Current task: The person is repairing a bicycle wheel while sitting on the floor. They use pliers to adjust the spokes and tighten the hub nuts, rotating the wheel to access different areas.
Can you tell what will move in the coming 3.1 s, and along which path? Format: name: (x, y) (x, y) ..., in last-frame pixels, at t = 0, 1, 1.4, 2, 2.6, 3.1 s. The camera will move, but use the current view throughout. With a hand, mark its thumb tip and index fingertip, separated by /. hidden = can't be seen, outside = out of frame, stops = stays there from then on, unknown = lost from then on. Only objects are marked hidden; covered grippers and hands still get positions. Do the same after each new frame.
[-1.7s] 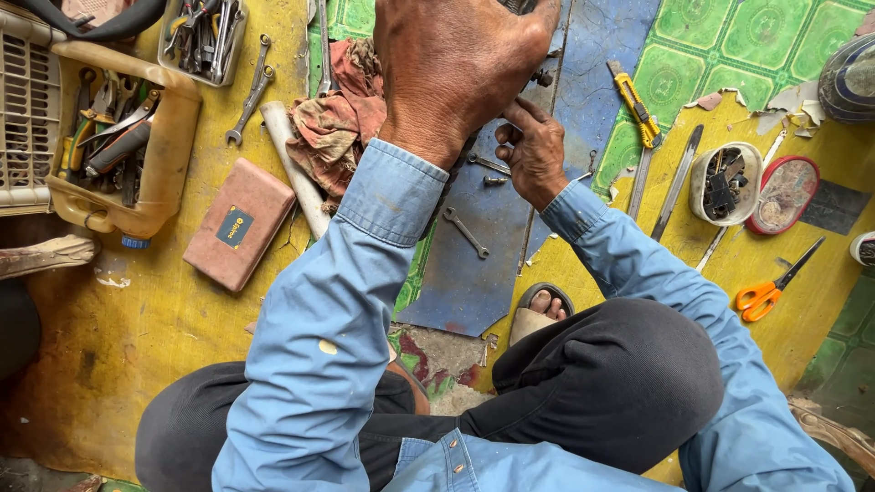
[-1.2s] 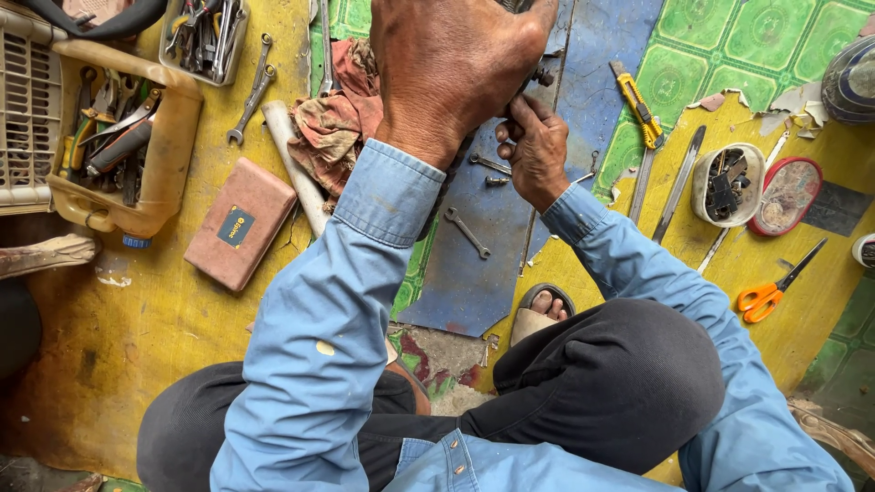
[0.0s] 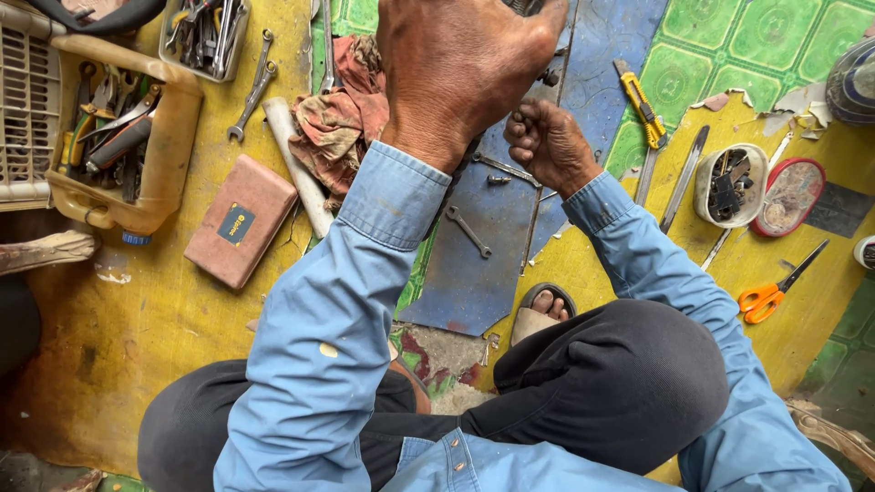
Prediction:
small bicycle wheel with black tire: (503, 75) (503, 77) (478, 97) (504, 76) (511, 75) (512, 76)
orange-handled needle-nose pliers: hidden hidden (603, 220) (590, 167) (578, 136) (569, 136)
left hand: outside/(508, 12) outside/(505, 9) outside/(486, 10) outside/(507, 7) outside/(528, 11) outside/(530, 12)
right hand: (524, 104)/(528, 110) (512, 129)/(507, 128) (599, 236)/(618, 204) (598, 187)/(594, 186) (583, 157)/(581, 145) (571, 154)/(572, 144)

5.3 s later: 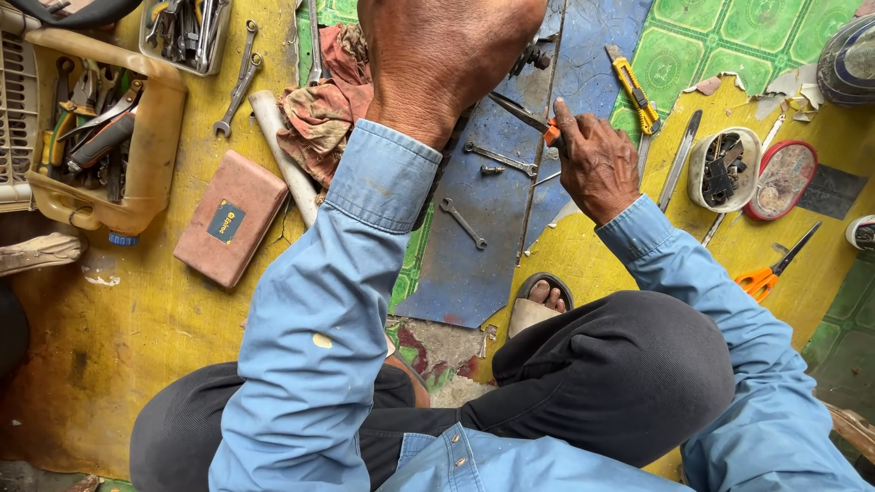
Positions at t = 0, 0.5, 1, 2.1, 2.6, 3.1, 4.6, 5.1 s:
orange-handled needle-nose pliers: (544, 130) (544, 130) (581, 89) (581, 85) (596, 131) (594, 127) (761, 103) (671, 109)
left hand: outside/(487, 7) outside/(489, 5) outside/(507, 5) outside stops
right hand: (560, 141)/(559, 102) (550, 145)/(555, 119) (588, 101)/(598, 103) (567, 101)/(570, 115) (592, 159)/(584, 171) (587, 138)/(594, 147) (736, 103)/(728, 112) (666, 113)/(652, 123)

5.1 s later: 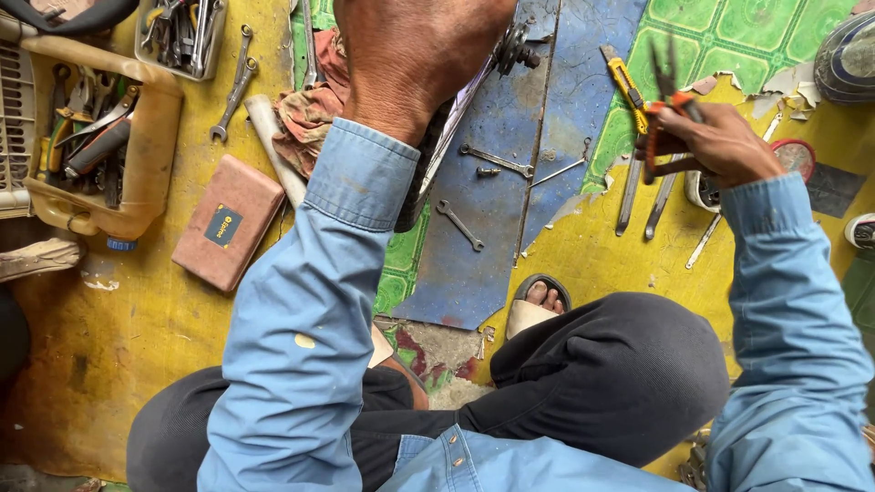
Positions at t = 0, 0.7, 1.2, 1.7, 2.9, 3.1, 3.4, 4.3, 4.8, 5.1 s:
small bicycle wheel with black tire: hidden (490, 62) (555, 30) (556, 25) (567, 7) (576, 3) (587, 3) (590, 5) (564, 7) (563, 8)
orange-handled needle-nose pliers: (667, 109) (582, 174) (588, 174) (582, 245) stops
thin metal hex key: (559, 171) (559, 171) (559, 171) (559, 171) (637, 15) hidden hidden hidden hidden hidden
right hand: (664, 112)/(650, 122) (582, 188)/(570, 191) (582, 190)/(583, 201) (580, 192)/(581, 173) (679, 31)/(664, 26) (612, 29)/(619, 10) (598, 48)/outside (575, 55)/(615, 57) (603, 19)/(611, 19) (569, 55)/outside

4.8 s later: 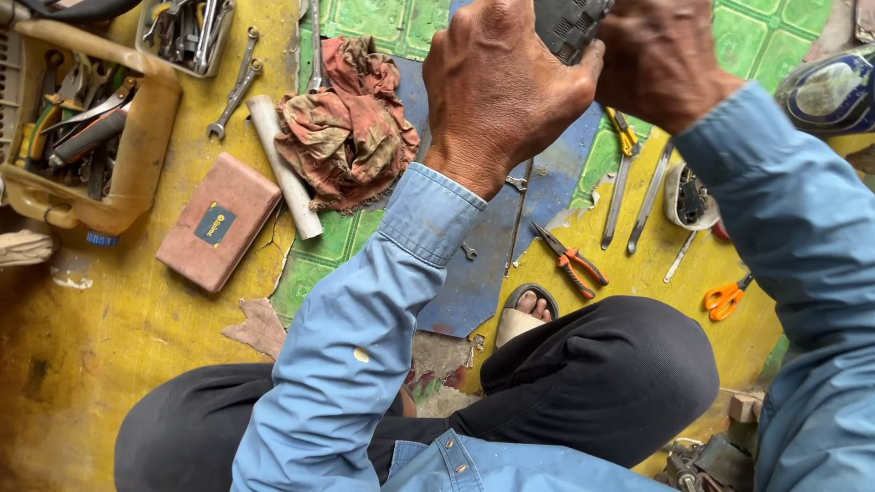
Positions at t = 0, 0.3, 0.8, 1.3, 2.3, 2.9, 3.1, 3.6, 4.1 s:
small bicycle wheel with black tire: (566, 34) (565, 35) (571, 35) (547, 34) (538, 36) (550, 39) (550, 35) (552, 28) (584, 27)
left hand: (591, 44)/(537, 7) (597, 40)/outside (600, 39)/outside (580, 42)/(528, 6) (572, 45)/outside (584, 51)/(528, 8) (585, 48)/(527, 9) (588, 36)/outside (618, 36)/(565, 11)
right hand: (591, 49)/(598, 50) (561, 79)/(580, 30) (546, 77)/(575, 80) (563, 52)/(572, 38) (563, 56)/(574, 25) unknown

